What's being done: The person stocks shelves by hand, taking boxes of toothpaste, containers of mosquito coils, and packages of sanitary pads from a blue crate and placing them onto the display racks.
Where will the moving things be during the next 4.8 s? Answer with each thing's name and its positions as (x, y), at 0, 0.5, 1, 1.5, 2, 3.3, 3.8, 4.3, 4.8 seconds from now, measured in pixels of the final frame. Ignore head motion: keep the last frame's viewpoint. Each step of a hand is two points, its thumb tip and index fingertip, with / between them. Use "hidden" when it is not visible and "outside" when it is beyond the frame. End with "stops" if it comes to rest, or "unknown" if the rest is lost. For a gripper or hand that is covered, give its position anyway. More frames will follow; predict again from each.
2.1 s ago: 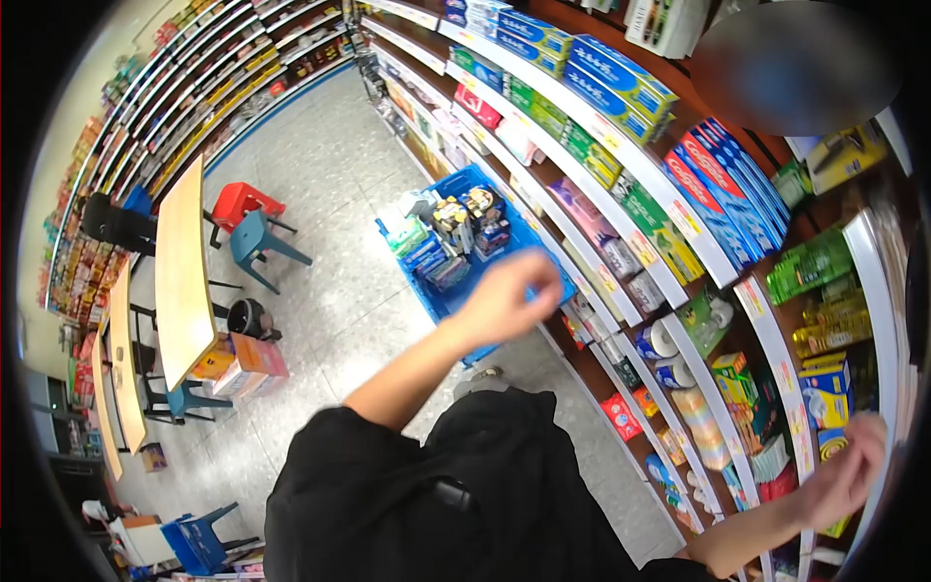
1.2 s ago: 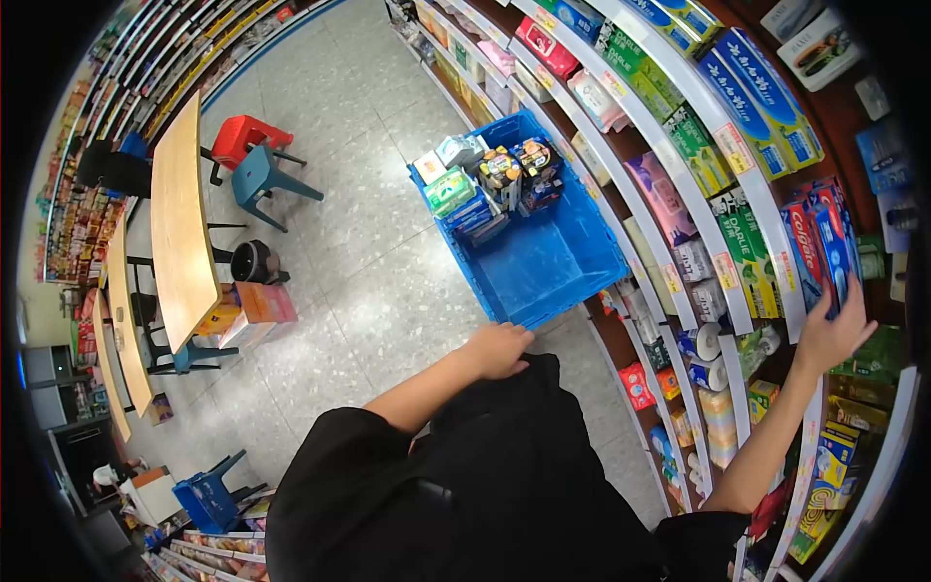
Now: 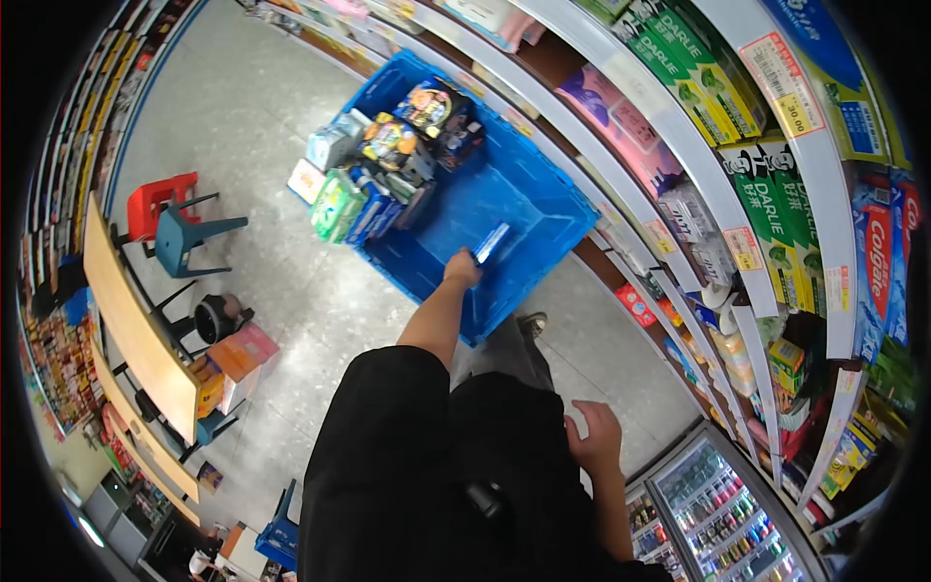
blue and red Colgate toothpaste box: (908, 240) (908, 240) (908, 240) (908, 240) (908, 287) (508, 254) (531, 258) hidden hidden
left hand: (478, 271)/(468, 256) (487, 276)/(484, 261) (548, 268)/(554, 257) unknown
right hand: (571, 417)/(576, 404) (573, 416)/(579, 406) (596, 424)/(606, 415) (612, 431)/(620, 424) (583, 437)/(582, 438) (591, 451)/(592, 449) (599, 439)/(597, 436) (606, 417)/(605, 412) (600, 412)/(598, 412)

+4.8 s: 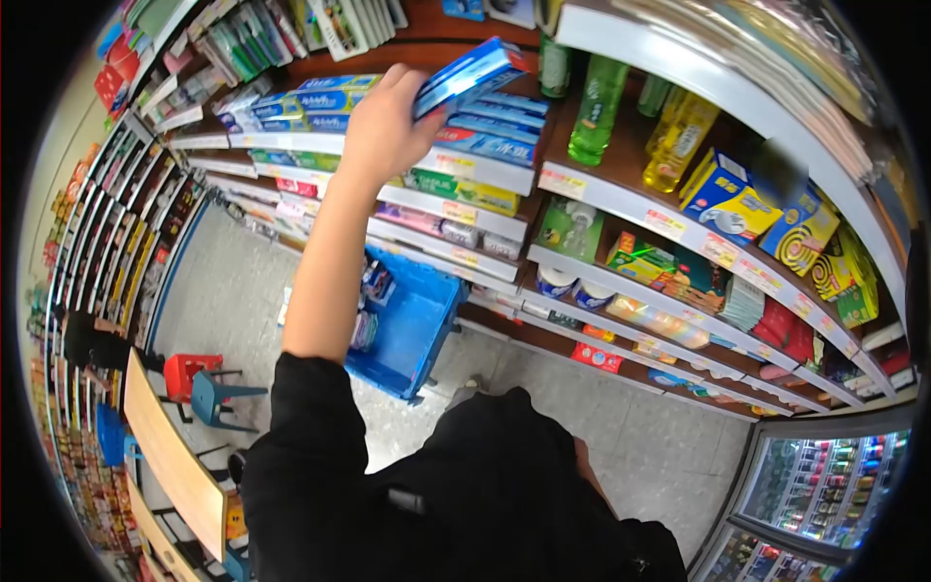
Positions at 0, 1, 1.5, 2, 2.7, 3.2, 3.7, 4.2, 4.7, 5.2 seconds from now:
blue and red Colgate toothpaste box: (465, 77) (425, 342) (423, 343) (423, 343) hidden hidden hidden hidden hidden hidden
blue and red Colgate toothpaste box: hidden hidden hidden (476, 92) (510, 97) (447, 92) (392, 336) (429, 342) (379, 287) hidden
left hand: (439, 115)/(428, 87) (422, 359)/(412, 355) (416, 323)/(416, 317) (442, 105)/(456, 89) (498, 95)/(501, 88) (431, 125)/(428, 84) (395, 336)/(381, 333) (422, 350)/(413, 348) (418, 201)/(422, 182) (470, 106)/(480, 94)
right hand: (564, 441)/(566, 444) (555, 446)/(561, 449) (546, 439)/(551, 441) (552, 422)/(553, 422) (564, 451)/(564, 453) (563, 444)/(564, 446) (559, 435)/(561, 440) (570, 466)/(570, 469) (555, 428)/(558, 431) (562, 445)/(564, 447)

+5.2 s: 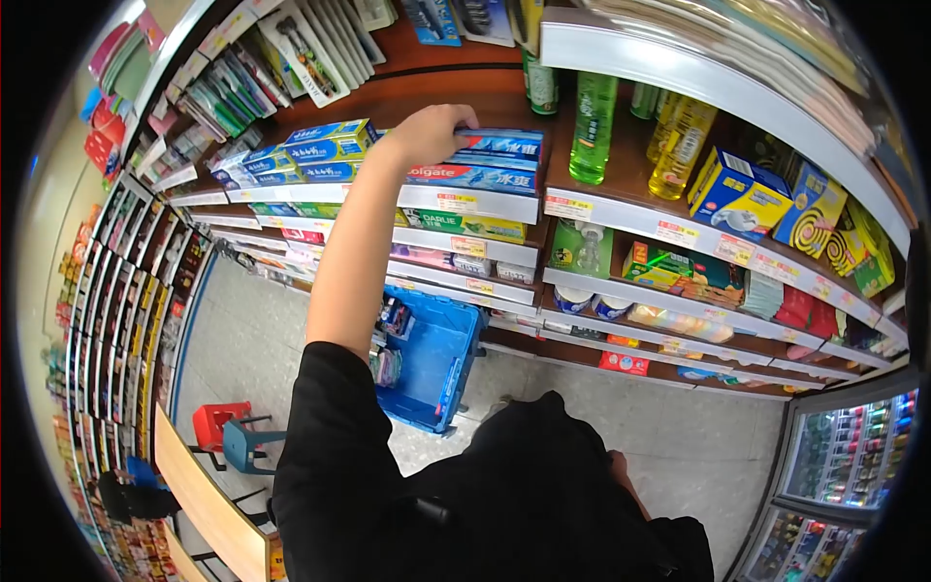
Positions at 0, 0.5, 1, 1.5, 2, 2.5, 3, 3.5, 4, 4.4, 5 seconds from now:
blue and red Colgate toothpaste box: (492, 143) (466, 85) (416, 368) (448, 370) (442, 385) (442, 385) hidden hidden hidden hidden hidden
blue and red Colgate toothpaste box: (471, 175) (471, 175) (471, 175) (471, 175) (471, 175) (473, 107) (438, 356) (450, 370) (445, 381) stops
left hand: (462, 139)/(470, 124) (436, 115)/(437, 80) (420, 377)/(410, 363) (445, 385)/(440, 381) (430, 216)/(427, 191) (453, 140)/(441, 107) (439, 366)/(429, 351) (451, 389)/(436, 378) (462, 404)/(440, 389) (482, 444)/(475, 440) (468, 392)/(471, 381)
right hand: (599, 458)/(602, 459) (602, 462)/(604, 462) (596, 446)/(599, 446) (606, 463)/(611, 465) (593, 447)/(596, 449) (598, 463)/(600, 463) (595, 455)/(599, 456) (599, 449)/(604, 452) (599, 458)/(602, 460) (589, 464)/(591, 463) (439, 211)/(450, 168)

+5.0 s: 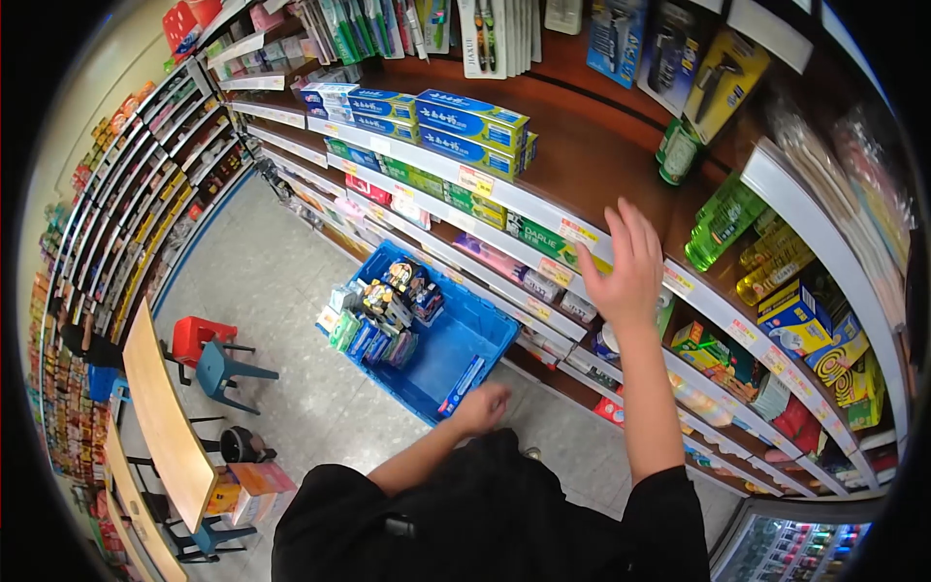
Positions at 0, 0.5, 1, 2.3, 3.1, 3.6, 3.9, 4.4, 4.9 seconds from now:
large blue and yellow toothpaste box: (470, 119) (474, 120) (408, 200) (454, 378) (454, 378) (454, 378) (454, 378) (454, 378) hidden
large blue and yellow toothpaste box: hidden hidden (465, 119) hidden (502, 129) (508, 127) (528, 103) (420, 316) (455, 366)
left hand: (501, 405)/(507, 396) (447, 120)/(469, 90) (388, 232)/(385, 199) (446, 354)/(445, 348) (478, 121)/(489, 115) (480, 121)/(499, 112) (497, 111)/(511, 87) (413, 343)/(404, 325) (451, 375)/(449, 368)
right hand: (585, 246)/(614, 212) (563, 228)/(592, 186) (562, 225)/(585, 184) (565, 225)/(572, 182) (569, 228)/(596, 187) (569, 227)/(597, 187) (570, 227)/(596, 187) (564, 224)/(584, 184) (559, 224)/(570, 183)

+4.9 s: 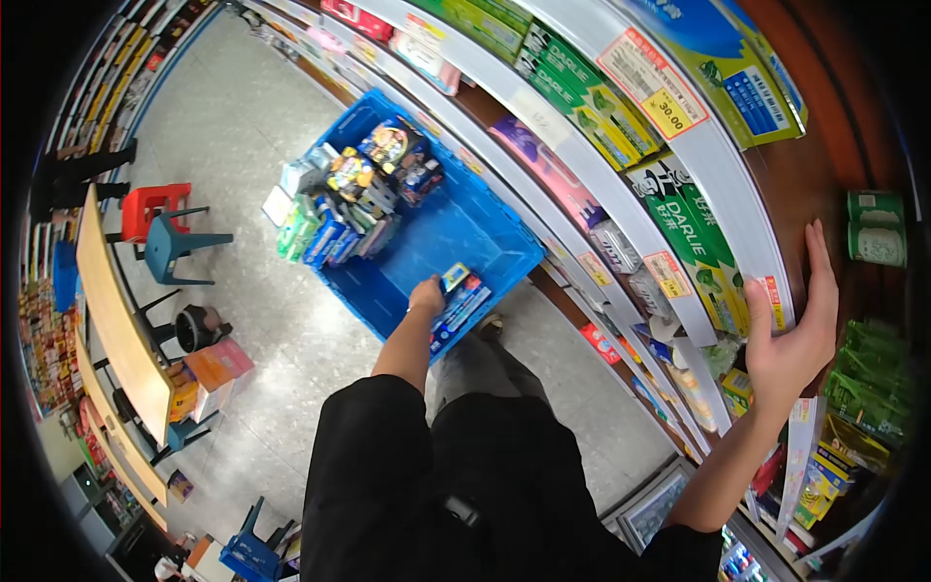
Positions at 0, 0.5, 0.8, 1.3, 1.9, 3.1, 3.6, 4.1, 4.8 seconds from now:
large blue and yellow toothpaste box: (723, 61) (723, 61) (723, 61) (779, 54) (448, 281) (463, 323) (463, 323) (463, 323) hidden
small blue and yellow toothpaste box: hidden hidden hidden hidden hidden hidden hidden (420, 200) (449, 297)
left hand: (440, 293)/(437, 279) (441, 283)/(437, 268) (547, 185)/(583, 132) outside (445, 310)/(429, 272) (440, 100)/(451, 47) unknown
right hand: (759, 276)/(814, 227) (762, 281)/(820, 239) (771, 294)/(828, 255) (778, 306)/(829, 261) (769, 289)/(824, 250) (772, 294)/(827, 253) (777, 300)/(827, 256) (773, 292)/(825, 255) (765, 284)/(821, 247)

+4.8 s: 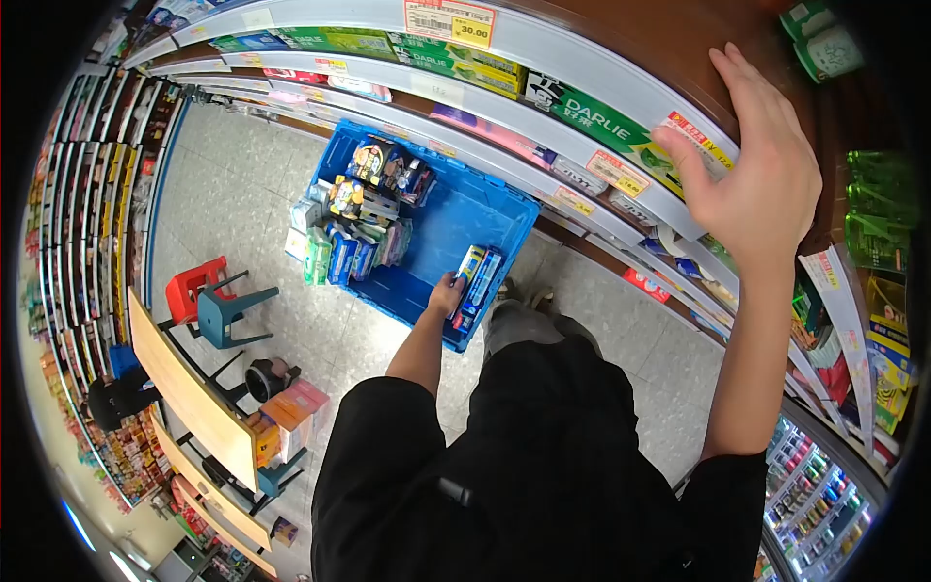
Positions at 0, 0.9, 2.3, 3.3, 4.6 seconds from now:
small blue and yellow toothpaste box: hidden outside (439, 267) (422, 317) (422, 317)
left hand: (465, 283)/(454, 274) outside (449, 272)/(436, 265) (225, 25)/outside unknown
right hand: (672, 124)/(714, 53) (676, 130)/(733, 54) (670, 123)/(714, 48) (682, 135)/(736, 62) (681, 131)/(736, 55)

